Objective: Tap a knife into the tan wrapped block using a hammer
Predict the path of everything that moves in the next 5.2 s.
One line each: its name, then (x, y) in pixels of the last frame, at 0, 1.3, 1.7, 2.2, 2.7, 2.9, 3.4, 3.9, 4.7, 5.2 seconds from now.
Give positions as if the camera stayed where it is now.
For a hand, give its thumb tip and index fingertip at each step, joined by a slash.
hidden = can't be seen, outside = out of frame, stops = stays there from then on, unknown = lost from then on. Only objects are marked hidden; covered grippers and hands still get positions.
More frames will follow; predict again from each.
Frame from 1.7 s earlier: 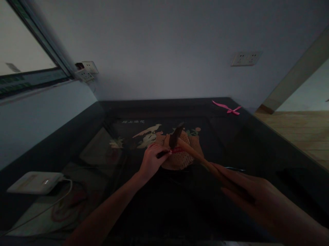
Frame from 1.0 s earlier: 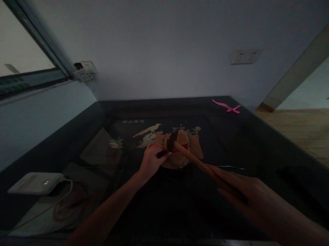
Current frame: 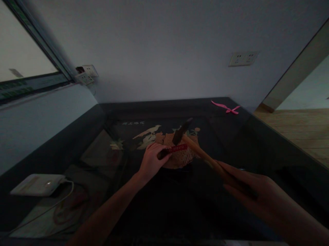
wooden-handled hammer: (205, 156) (233, 163) (227, 159) (223, 159) (224, 160) (226, 159) (219, 159) (203, 157) (198, 159) (214, 157)
left hand: (169, 154)/(170, 150) (167, 179)/(166, 179) (166, 183)/(167, 183) (166, 171)/(169, 173) (172, 187)/(175, 186) (172, 188)/(176, 187) (168, 151)/(168, 146) (170, 149)/(170, 151) (167, 175)/(172, 175) (166, 187)/(172, 188)
right hand: (225, 184)/(209, 163) (254, 205)/(243, 180) (245, 200)/(237, 178) (241, 199)/(234, 176) (243, 197)/(234, 176) (243, 197)/(236, 176) (234, 192)/(227, 174) (212, 184)/(208, 167) (206, 184)/(201, 169) (224, 190)/(221, 172)

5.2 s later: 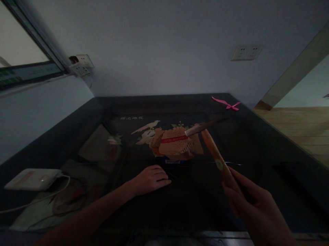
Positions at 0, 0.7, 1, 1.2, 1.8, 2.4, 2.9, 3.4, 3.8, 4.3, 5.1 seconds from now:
wooden-handled hammer: (214, 152) (218, 153) (218, 152) (219, 153) (220, 151) (220, 150) (220, 151) (228, 148) (234, 149) (222, 151) (215, 148)
tan patterned cardboard with red stripes: (173, 142) (173, 142) (172, 136) (171, 136) (169, 137) (166, 137) (162, 135) (175, 129) (176, 141) (174, 142) (174, 144)
left hand: (165, 182)/(171, 183) (161, 154)/(164, 137) (164, 142)/(174, 128) (165, 139)/(174, 126) (166, 125)/(168, 124) (156, 129)/(161, 122) (151, 137)/(158, 129) (170, 128)/(168, 136) (175, 151)/(170, 147) (174, 146)/(177, 131) (174, 150)/(178, 130)
right hand: (224, 185)/(221, 168) (226, 186)/(224, 168) (227, 186)/(224, 169) (228, 186)/(225, 168) (227, 183)/(225, 166) (228, 181)/(226, 165) (226, 181)/(226, 165) (233, 180)/(234, 164) (239, 182)/(239, 166) (228, 180)/(226, 165) (220, 174)/(219, 161)

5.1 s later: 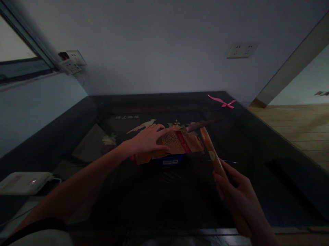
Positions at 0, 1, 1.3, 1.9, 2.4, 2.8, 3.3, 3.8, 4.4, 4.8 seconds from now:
wooden-handled hammer: (210, 147) (212, 135) (213, 137) (220, 137) (220, 137) (219, 138) (217, 137) stops
small metal nail: hidden hidden hidden hidden hidden (164, 136) (167, 143) stops
left hand: (169, 150)/(173, 129) (171, 160)/(175, 136) (168, 161)/(173, 135) (164, 182)/(165, 182) (167, 190)/(168, 191) (162, 137)/(163, 136) (166, 145)/(167, 141) (166, 145)/(166, 145) stops
right hand: (214, 172)/(213, 159) (212, 154)/(212, 142) (212, 155)/(213, 143) (217, 156)/(219, 145) (216, 155)/(219, 145) (216, 155)/(219, 145) (215, 155)/(218, 146) stops

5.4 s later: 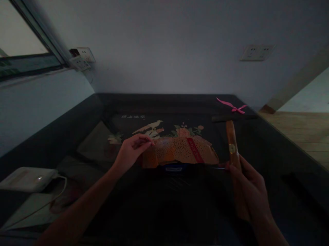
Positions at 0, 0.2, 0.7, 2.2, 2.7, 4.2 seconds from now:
wooden-handled hammer: (232, 143) (232, 138) (222, 136) (222, 139) (221, 140) (202, 158)
small metal nail: (154, 143) (152, 144) (158, 147) (171, 146) (171, 146) (173, 148)
left hand: (151, 143)/(151, 143) (148, 144)/(148, 144) (156, 147)/(156, 146) (170, 147)/(170, 146) stops
right hand: (229, 163)/(231, 152) (229, 158)/(228, 147) (221, 157)/(222, 143) (221, 160)/(224, 146) (221, 161)/(224, 147) (227, 188)/(209, 167)

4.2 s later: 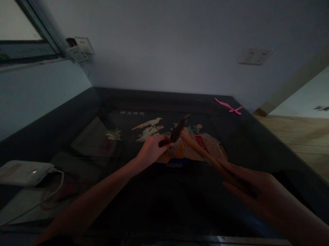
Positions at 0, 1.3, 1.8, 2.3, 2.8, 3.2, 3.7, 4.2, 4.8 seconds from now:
wooden-handled hammer: (204, 154) (206, 150) (204, 154) (203, 153) (207, 153) (222, 146) (229, 146) stops
left hand: (171, 145)/(173, 144) (171, 145)/(175, 146) (171, 145)/(174, 147) (171, 146)/(173, 147) (171, 145)/(174, 146) (171, 147)/(174, 141) (171, 185)/(172, 184) (179, 190)/(178, 192) (175, 140)/(175, 140)
right hand: (227, 181)/(211, 162) (225, 180)/(213, 160) (226, 183)/(211, 163) (224, 181)/(210, 162) (228, 186)/(216, 164) (226, 175)/(225, 158) (231, 172)/(230, 157) (230, 173)/(228, 158) (230, 177)/(229, 160)

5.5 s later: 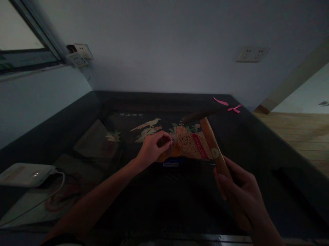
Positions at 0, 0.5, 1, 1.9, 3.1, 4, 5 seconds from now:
wooden-handled hammer: (212, 143) (207, 148) (207, 149) (204, 151) (234, 158) (234, 161) (230, 160)
left hand: (171, 142)/(171, 142) (170, 143)/(171, 142) (170, 144)/(172, 144) (171, 145)/(172, 144) (174, 189)/(178, 188) (174, 185)/(176, 185) (174, 141)/(174, 141)
right hand: (216, 175)/(216, 157) (220, 183)/(214, 163) (223, 181)/(215, 156) (222, 180)/(210, 159) (235, 188)/(225, 168) (234, 189)/(224, 171) (229, 185)/(222, 169)

